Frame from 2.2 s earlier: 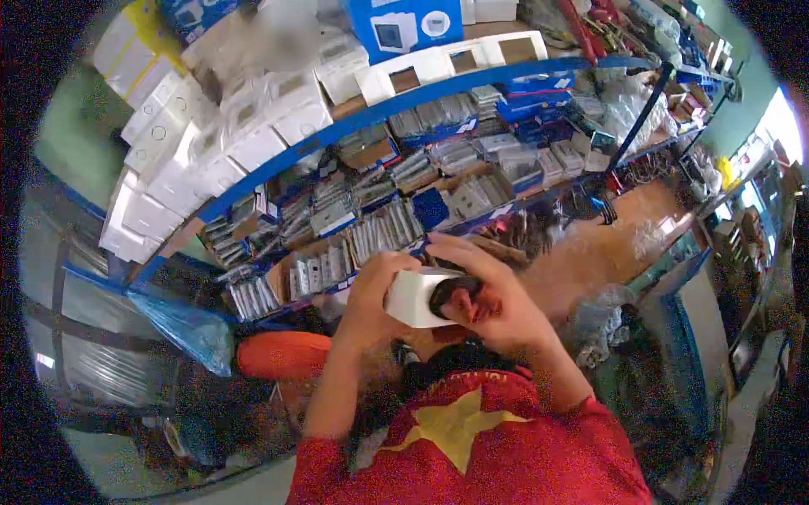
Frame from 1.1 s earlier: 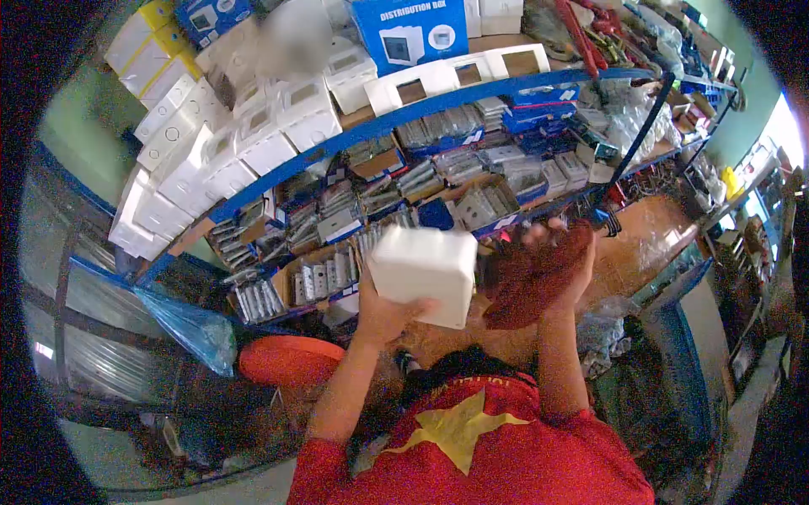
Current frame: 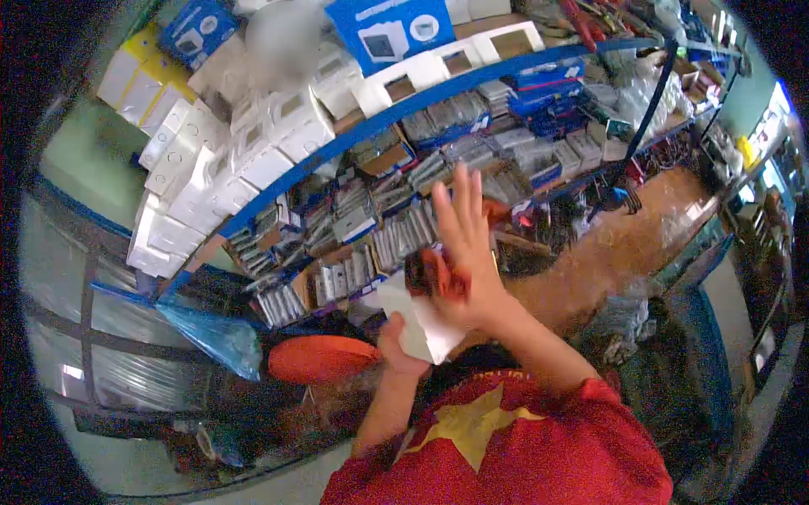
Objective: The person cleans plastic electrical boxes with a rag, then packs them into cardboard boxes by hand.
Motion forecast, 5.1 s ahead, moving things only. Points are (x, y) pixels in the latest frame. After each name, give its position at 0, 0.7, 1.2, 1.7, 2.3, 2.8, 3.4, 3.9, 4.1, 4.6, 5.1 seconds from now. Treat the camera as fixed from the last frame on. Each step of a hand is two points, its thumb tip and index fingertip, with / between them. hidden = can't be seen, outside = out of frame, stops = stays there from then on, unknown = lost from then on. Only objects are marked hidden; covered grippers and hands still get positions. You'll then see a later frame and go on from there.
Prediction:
white plastic junction box: (422, 316) (404, 271) (359, 296) (101, 277) (146, 160) (154, 174) hidden hidden hidden hidden hidden
dark red rag: (439, 275) (421, 292) (398, 356) (377, 322) (339, 312) (363, 309) (369, 305) (385, 317) (403, 323) (416, 319) (417, 305)
yellow and white cardboard box: (124, 71) (124, 71) (124, 71) (124, 71) (124, 71) (124, 71) (124, 71) (125, 69) (118, 71) (97, 93) (69, 115)
left hand: (379, 321)/(414, 284) (368, 278)/(403, 244) (323, 313)/(352, 282) (88, 309)/(90, 270) (142, 143)/(138, 146) (151, 148)/(153, 157) (130, 143)/(127, 136) (126, 80)/(108, 69) (118, 82)/(104, 73) (94, 107)/(82, 94) unknown
right hand: (433, 253)/(440, 184) (404, 296)/(402, 258) (381, 356)/(371, 344) (365, 310)/(363, 304) (335, 295)/(334, 291) (361, 297)/(360, 294) (365, 293)/(366, 289) (383, 301)/(382, 298) (401, 306)/(402, 304) (412, 307)/(417, 301) (408, 297)/(409, 288)

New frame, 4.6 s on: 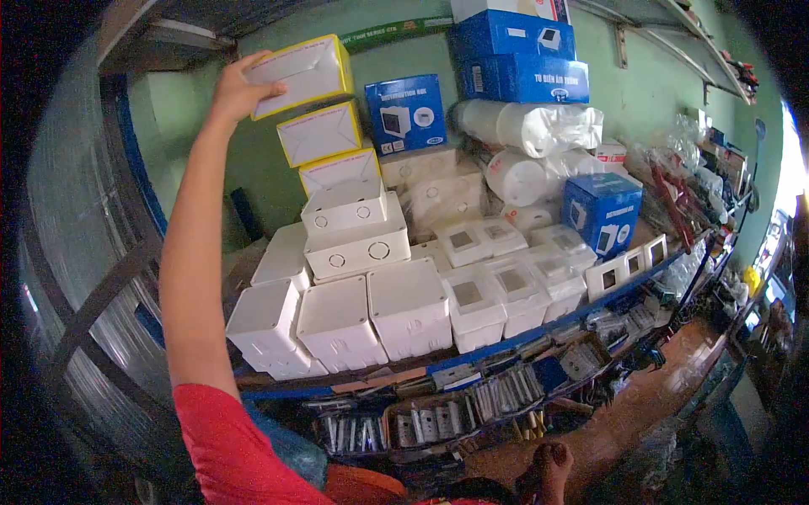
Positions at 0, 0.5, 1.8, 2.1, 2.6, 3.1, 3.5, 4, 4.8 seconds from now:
dark red rag: (549, 460) (566, 446) (662, 415) (667, 420) (653, 431) (633, 450) (635, 433) (635, 425) (620, 429)
yellow and white cardboard box: (297, 77) (391, 58) (639, 387) (640, 400) (628, 416) (597, 426) (611, 408) (597, 396) (588, 405)
left hand: (281, 92)/(271, 56) (339, 96)/(314, 24) (654, 406)/(644, 346) (628, 435)/(654, 371) (620, 449)/(641, 392) (593, 448)/(588, 416) (627, 443)/(629, 395) (591, 478)/(578, 433) (619, 434)/(624, 426)
right hand: (546, 450)/(551, 445) (560, 440)/(560, 433) (639, 435)/(668, 375) (645, 437)/(672, 384) (633, 448)/(655, 399) (613, 465)/(637, 419) (621, 439)/(637, 404) (613, 437)/(647, 389) (603, 434)/(633, 393)

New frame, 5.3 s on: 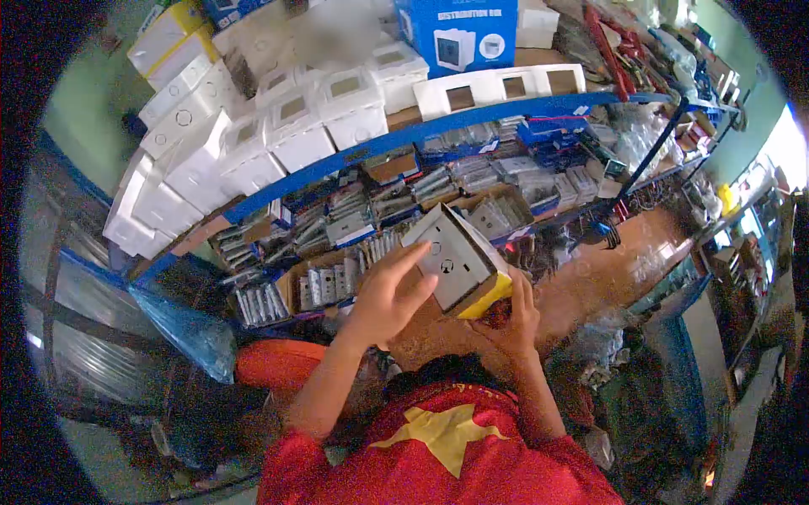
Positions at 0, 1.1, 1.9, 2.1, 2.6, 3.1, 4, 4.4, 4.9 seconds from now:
dark red rag: (497, 312) (418, 313) (394, 335) (403, 327) (364, 307) (359, 274) (374, 274) (381, 271) (372, 278)
yellow and white cardboard box: (460, 268) (358, 278) (337, 320) (329, 312) (315, 284) (315, 254) (333, 251) (345, 249) (336, 256)
white distribution box with clear lid: (450, 263) (356, 273) (338, 313) (324, 301) (305, 283) (284, 273) (300, 257) (313, 258) (306, 261)
left hand: (435, 284)/(427, 245) (336, 239)/(332, 230) (329, 301)/(328, 284) (288, 283)/(285, 267) (296, 316)/(282, 273) (305, 293)/(275, 232) (330, 284)/(288, 229) (334, 281)/(313, 241) (322, 287)/(308, 256)
right hand: (471, 319)/(514, 269) (399, 318)/(420, 269) (382, 353)/(394, 293) (391, 346)/(405, 287) (357, 322)/(354, 269) (359, 277)/(324, 252) (379, 269)/(344, 242) (386, 269)/(356, 237) (377, 277)/(350, 242)

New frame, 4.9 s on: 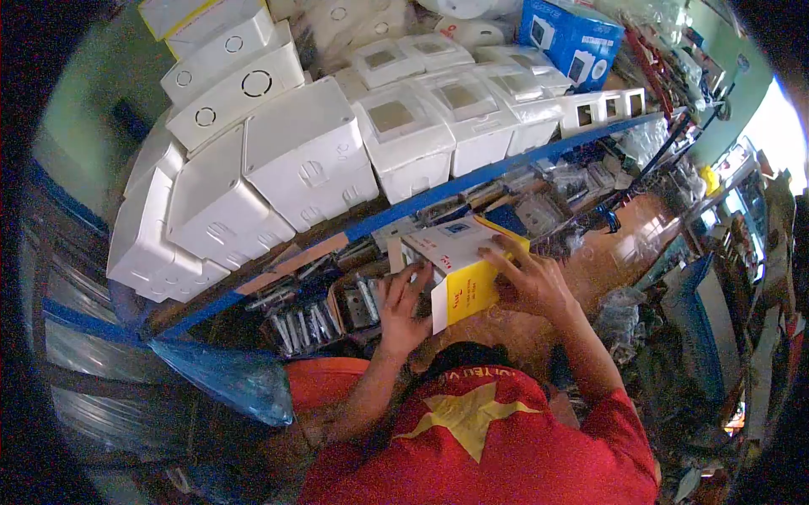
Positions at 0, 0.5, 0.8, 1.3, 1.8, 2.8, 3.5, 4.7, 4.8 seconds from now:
dark red rag: (509, 288) (505, 287) (505, 287) (511, 280) (546, 282) (610, 284) (601, 307) (591, 317) (592, 316)
yellow and white cardboard box: (464, 269) (465, 270) (464, 271) (468, 261) (485, 217) (465, 216) stops
white distribution box with clear lid: (421, 278) (419, 275) (424, 283) (417, 279) (351, 331) (564, 293) (577, 300) (566, 305) (565, 305)
left hand: (441, 305)/(427, 273) (432, 306)/(425, 257) (435, 304)/(425, 267) (423, 315)/(400, 260) (320, 364)/(311, 337) (557, 341)/(505, 278) (571, 329)/(606, 264) (571, 328)/(592, 281) (567, 329)/(593, 287)
right hand: (505, 286)/(486, 253) (502, 290)/(484, 249) (504, 285)/(484, 254) (502, 281)/(482, 254) (501, 241)/(511, 204) (610, 288)/(578, 244) (594, 262)/(573, 257) (585, 268)/(564, 271) (586, 268)/(566, 270)

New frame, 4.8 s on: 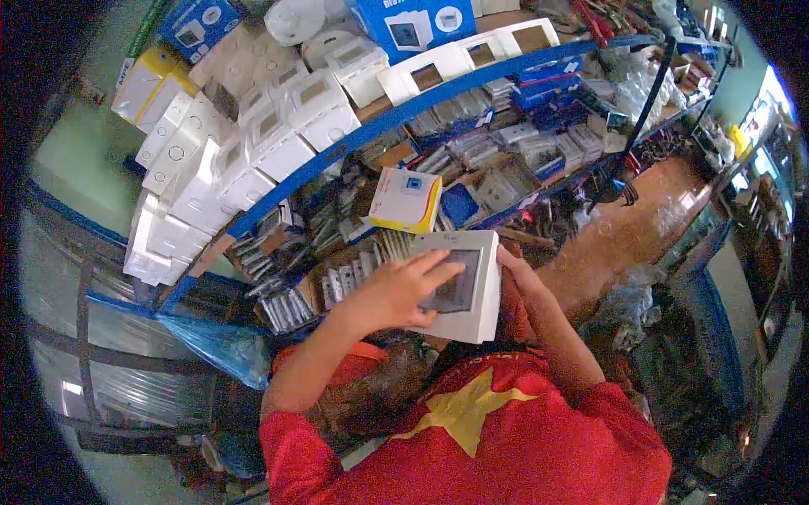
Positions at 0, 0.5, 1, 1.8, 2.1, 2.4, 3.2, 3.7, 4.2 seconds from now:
dark red rag: (512, 300) (515, 301) (527, 307) (519, 314) (519, 315) (517, 318) (529, 317) (545, 310) (539, 316)
white distribution box with clear lid: (450, 285) (455, 290) (475, 278) (457, 306) (457, 304) (455, 307) (472, 299) (488, 288) (488, 294)
left hand: (431, 312)/(459, 265) (432, 321)/(469, 267) (444, 287)/(464, 262) (448, 347)/(467, 262) (449, 336)/(460, 267) (447, 342)/(463, 273) (462, 320)/(481, 272) (465, 309)/(472, 271) (463, 313)/(485, 292)
right hand: (495, 244)/(479, 247) (495, 254)/(488, 247) (520, 242)/(494, 245) (498, 264)/(482, 260) (498, 260)/(478, 261) (498, 263)/(479, 263) (515, 263)/(498, 262) (531, 258)/(521, 250) (534, 259)/(517, 257)

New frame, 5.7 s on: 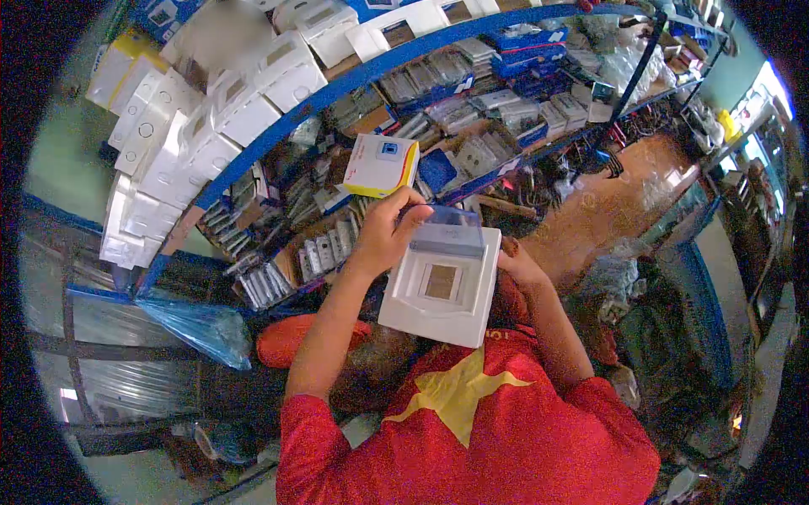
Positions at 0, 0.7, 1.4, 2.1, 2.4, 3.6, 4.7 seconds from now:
dark red rag: (508, 293) (502, 205) (454, 251) (464, 260) (448, 243) (478, 235) (471, 267)
white distribution box with clear lid: (441, 280) (440, 253) (415, 235) (401, 223) (412, 226) (423, 255) (438, 249)
left hand: (428, 210)/(419, 208) (371, 248)/(413, 229) (386, 246)/(372, 227) (394, 246)/(362, 217) (377, 234)/(367, 218) (374, 258)/(358, 235) (407, 268)/(364, 223)
right hand: (486, 250)/(482, 238) (484, 196)/(479, 192) (460, 260)/(457, 222) (455, 248)/(457, 237) (443, 243)/(451, 214) (456, 226)/(472, 206) (462, 274)/(465, 255)

